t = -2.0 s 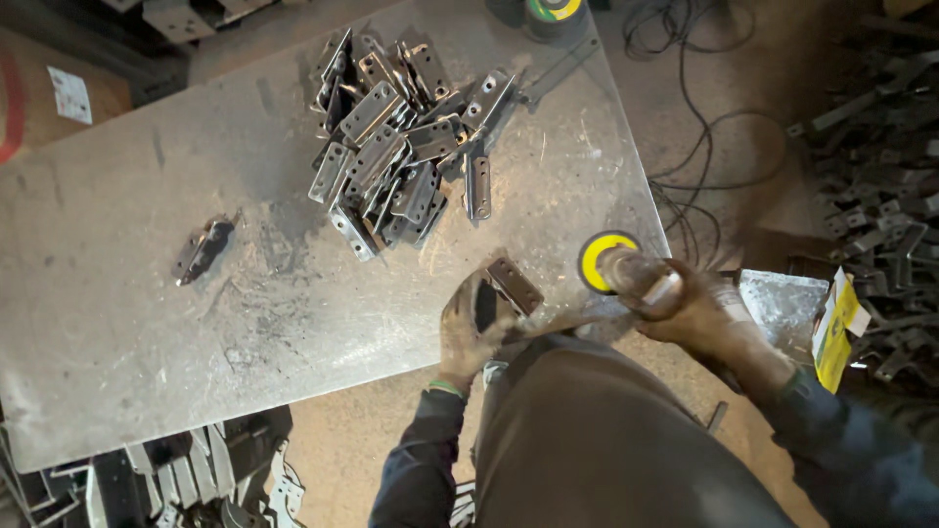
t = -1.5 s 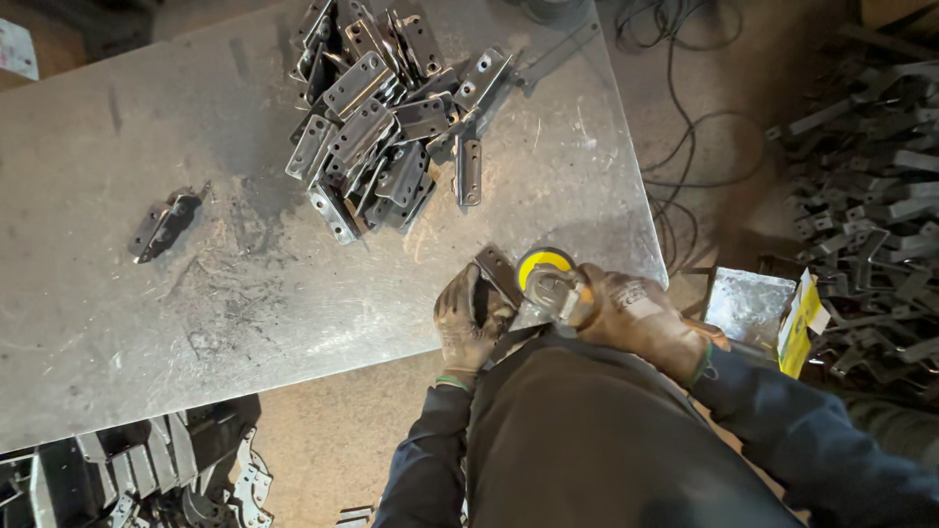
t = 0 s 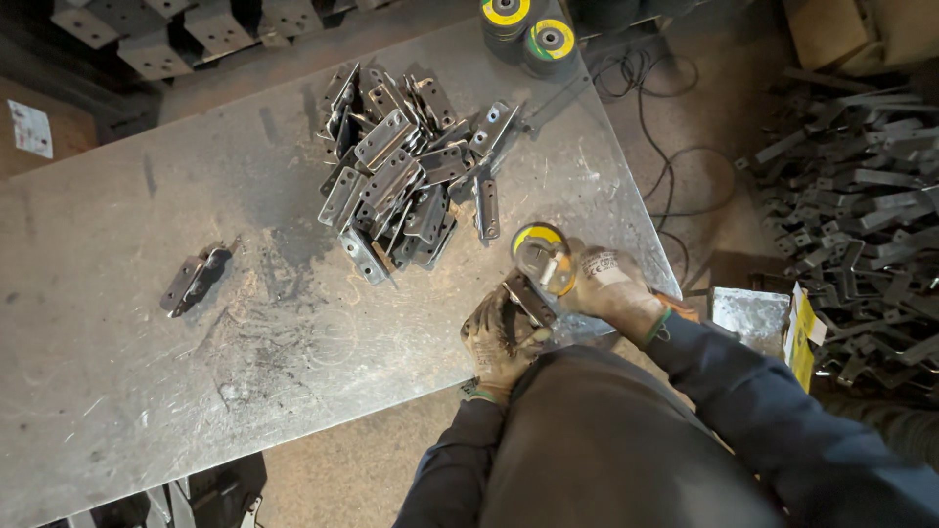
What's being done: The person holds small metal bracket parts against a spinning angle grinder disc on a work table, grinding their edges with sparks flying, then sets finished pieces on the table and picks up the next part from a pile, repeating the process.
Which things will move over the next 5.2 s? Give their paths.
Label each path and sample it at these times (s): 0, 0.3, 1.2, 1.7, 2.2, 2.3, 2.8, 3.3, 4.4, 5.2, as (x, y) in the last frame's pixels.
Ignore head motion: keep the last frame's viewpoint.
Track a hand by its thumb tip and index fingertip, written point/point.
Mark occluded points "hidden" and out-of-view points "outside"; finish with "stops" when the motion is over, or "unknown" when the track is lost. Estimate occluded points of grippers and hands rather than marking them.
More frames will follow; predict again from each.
angle grinder with yellow disc: (555, 270) (540, 278) (580, 323) (599, 312) (594, 299) (586, 305) (548, 266) (625, 321) (637, 263) (677, 263)
left hand: (549, 331)/(501, 288) (532, 321)/(500, 286) (536, 324)/(501, 290) (537, 323)/(497, 291) (536, 323)/(495, 289) (536, 321)/(496, 287) (532, 321)/(496, 284) (526, 328)/(493, 310) (674, 366)/(667, 330) (644, 345)/(616, 309)
right hand: (561, 296)/(571, 253) (551, 309)/(557, 264) (600, 366)/(598, 309) (612, 357)/(615, 300) (604, 341)/(606, 285) (599, 343)/(600, 290) (559, 299)/(565, 258) (635, 360)/(636, 308) (629, 313)/(625, 272) (667, 300)/(656, 255)

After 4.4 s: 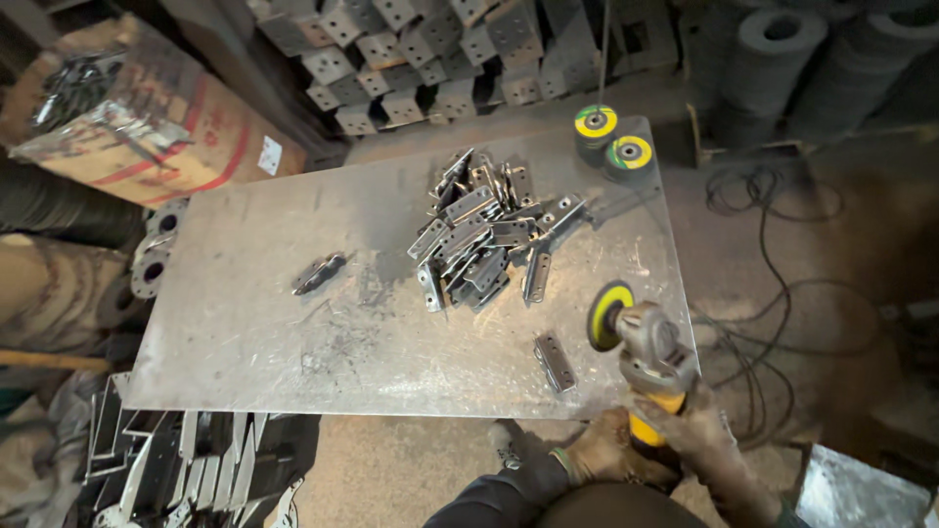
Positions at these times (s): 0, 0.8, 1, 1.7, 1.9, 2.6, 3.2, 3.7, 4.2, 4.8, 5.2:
angle grinder with yellow disc: (654, 361) (689, 370) (703, 380) (658, 394) (647, 395) (599, 400) (642, 392) (663, 431) (651, 424) (648, 440) (662, 437)
metal angle bracket with holes: (553, 362) (553, 362) (553, 363) (536, 380) (543, 385) (542, 399) (552, 401) (562, 396) (571, 402) (562, 389) (530, 378)
left hand: (666, 471)/(672, 435) (644, 442)/(628, 400) (574, 389)/(544, 370) (523, 383)/(524, 378) (525, 388)/(526, 381) (536, 397)/(537, 386) (528, 402)/(524, 386) (560, 399)/(562, 388) (553, 415)/(570, 387) (548, 401)/(549, 369) (523, 379)/(515, 355)
right hand: (634, 404)/(642, 366) (671, 403)/(672, 357) (683, 413)/(684, 373) (638, 433)/(643, 391) (624, 433)/(634, 387) (586, 435)/(601, 387) (628, 427)/(652, 386) (639, 466)/(682, 416) (628, 460)/(650, 413) (624, 472)/(640, 432) (636, 471)/(655, 433)

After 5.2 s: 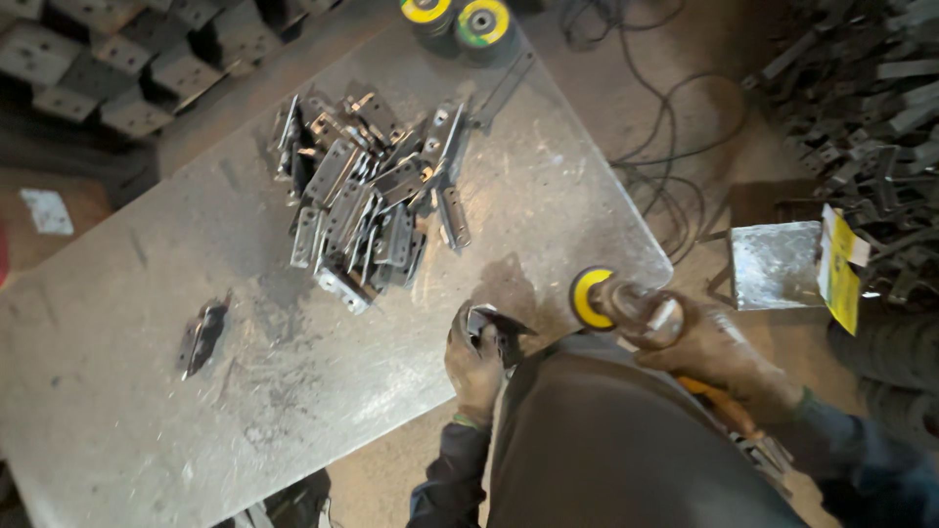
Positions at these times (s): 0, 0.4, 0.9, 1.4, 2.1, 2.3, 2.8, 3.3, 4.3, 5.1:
angle grinder with yellow disc: (646, 314) (620, 312) (579, 317) (614, 310) (611, 319) (599, 330) (623, 317) (617, 333) (641, 309) (594, 307)
metal angle bracket with holes: (496, 324) (512, 332) (497, 326) (486, 325) (509, 336) (520, 346) (534, 343) (520, 330) (479, 331) (503, 369)
left hand: (489, 327)/(469, 307) (498, 337)/(497, 333) (490, 331)/(494, 320) (476, 337)/(462, 322) (503, 337)/(500, 327) (520, 341)/(517, 328) (515, 361)/(513, 329) (500, 345)/(493, 316) (477, 341)/(490, 335) (507, 372)/(498, 360)
right hand: (638, 360)/(636, 311) (616, 361)/(610, 305) (586, 360)/(586, 291) (614, 357)/(621, 299) (612, 365)/(615, 292) (607, 373)/(606, 299) (620, 365)/(609, 313) (617, 379)/(605, 319) (636, 355)/(630, 305) (602, 349)/(594, 282)

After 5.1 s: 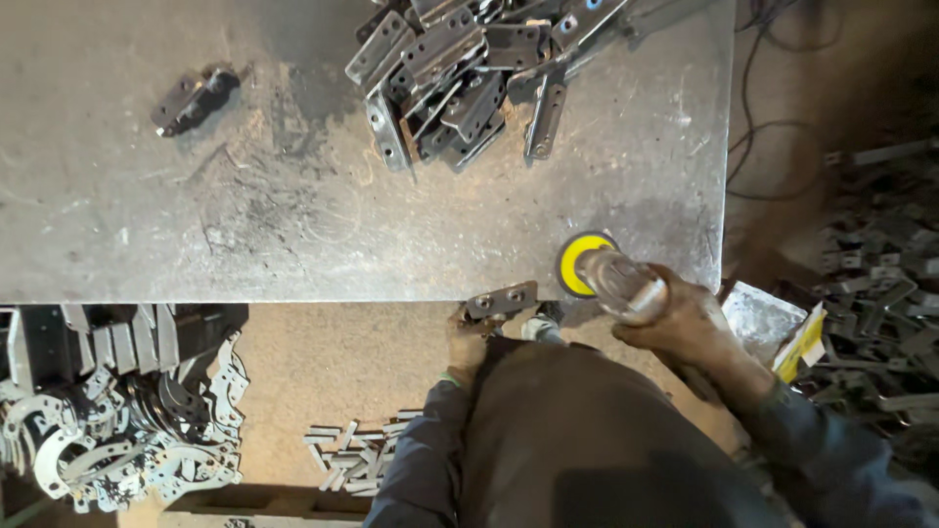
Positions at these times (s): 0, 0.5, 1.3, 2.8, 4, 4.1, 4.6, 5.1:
angle grinder with yellow disc: (631, 290) (581, 293) (554, 292) (602, 277) (618, 302) (609, 306) (609, 305) (593, 309)
metal angle bracket with holes: (500, 302) (511, 298) (507, 295) (480, 305) (506, 299) (513, 299) (515, 303) (529, 337)
left hand: (503, 307)/(500, 291) (501, 299)/(498, 293) (503, 304)/(502, 296) (471, 314)/(472, 300) (507, 317)/(506, 309) (512, 316)/(510, 308) (515, 314)/(518, 315) (507, 318)/(522, 313)
right hand: (618, 333)/(641, 267) (572, 336)/(592, 270) (548, 332)/(572, 268) (582, 321)/(609, 257) (589, 347)/(628, 273) (584, 353)/(619, 277) (590, 351)/(618, 282) (581, 360)/(608, 274)

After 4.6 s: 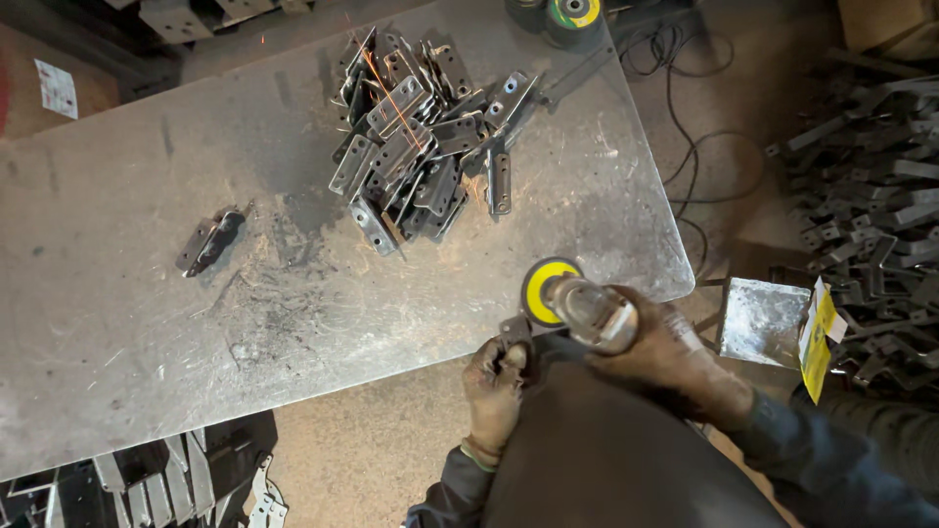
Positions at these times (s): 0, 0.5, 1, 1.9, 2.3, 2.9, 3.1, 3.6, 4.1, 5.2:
angle grinder with yellow disc: (596, 315) (581, 320) (610, 316) (612, 319) (602, 327) (643, 312) (635, 302) (591, 313) (611, 309) (622, 329)
metal angle bracket with holes: (516, 337) (536, 363) (526, 358) (523, 338) (525, 341) (551, 340) (535, 344) (536, 339) (530, 332) (524, 329)
left hand: (519, 347)/(523, 348) (511, 350)/(525, 344) (503, 346)/(521, 343) (506, 334)/(517, 335) (521, 344)/(523, 332) (535, 381)/(542, 339) (534, 350)/(535, 331) (512, 321)/(529, 323) (501, 318)/(530, 309) (525, 352)/(529, 335)
right hand: (591, 360)/(599, 294) (583, 367)/(584, 288) (600, 360)/(617, 285) (605, 362)/(622, 290) (603, 370)/(609, 292) (642, 363)/(609, 312) (635, 349)/(610, 303) (593, 355)/(600, 273) (604, 353)/(618, 274) (626, 379)/(637, 298)

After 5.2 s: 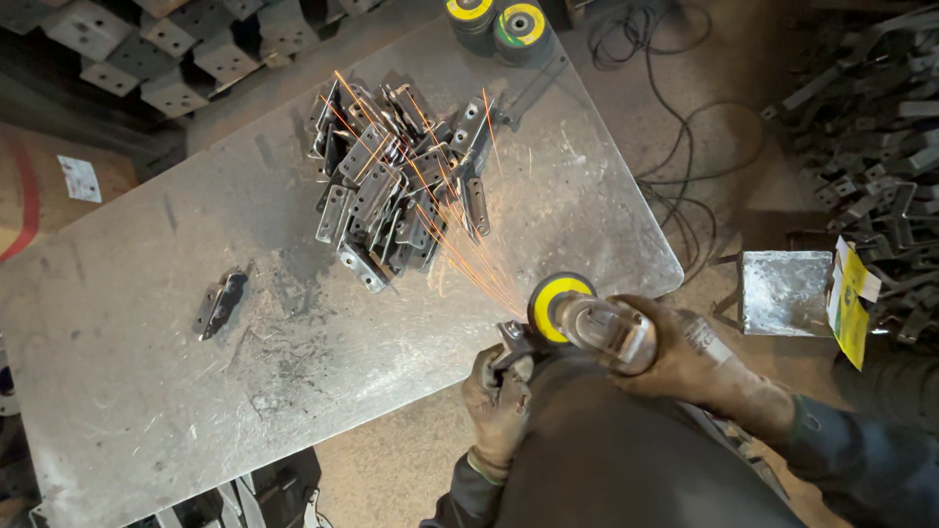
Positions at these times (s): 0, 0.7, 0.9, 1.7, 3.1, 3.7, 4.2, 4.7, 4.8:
angle grinder with yellow disc: (612, 333) (630, 323) (625, 317) (611, 334) (618, 325) (654, 313) stops
metal angle bracket with holes: (514, 348) (569, 367) (570, 366) (511, 358) (518, 355) (513, 340) (485, 337) (502, 318) (512, 318)
left hand: (518, 370)/(519, 353) (555, 404)/(562, 378) (553, 401)/(560, 378) (506, 360)/(504, 346) (498, 354)/(509, 334) (501, 362)/(502, 345) (489, 335)/(488, 324) (522, 337)/(490, 318) (517, 338)/(491, 318)
right hand: (621, 383)/(622, 299) (625, 376)/(606, 335) (621, 368)/(605, 328) (609, 382)/(614, 302) (624, 373)/(619, 300) (641, 362)/(630, 310) (640, 360)/(639, 312) (642, 357)/(637, 304) (643, 355)/(637, 303)

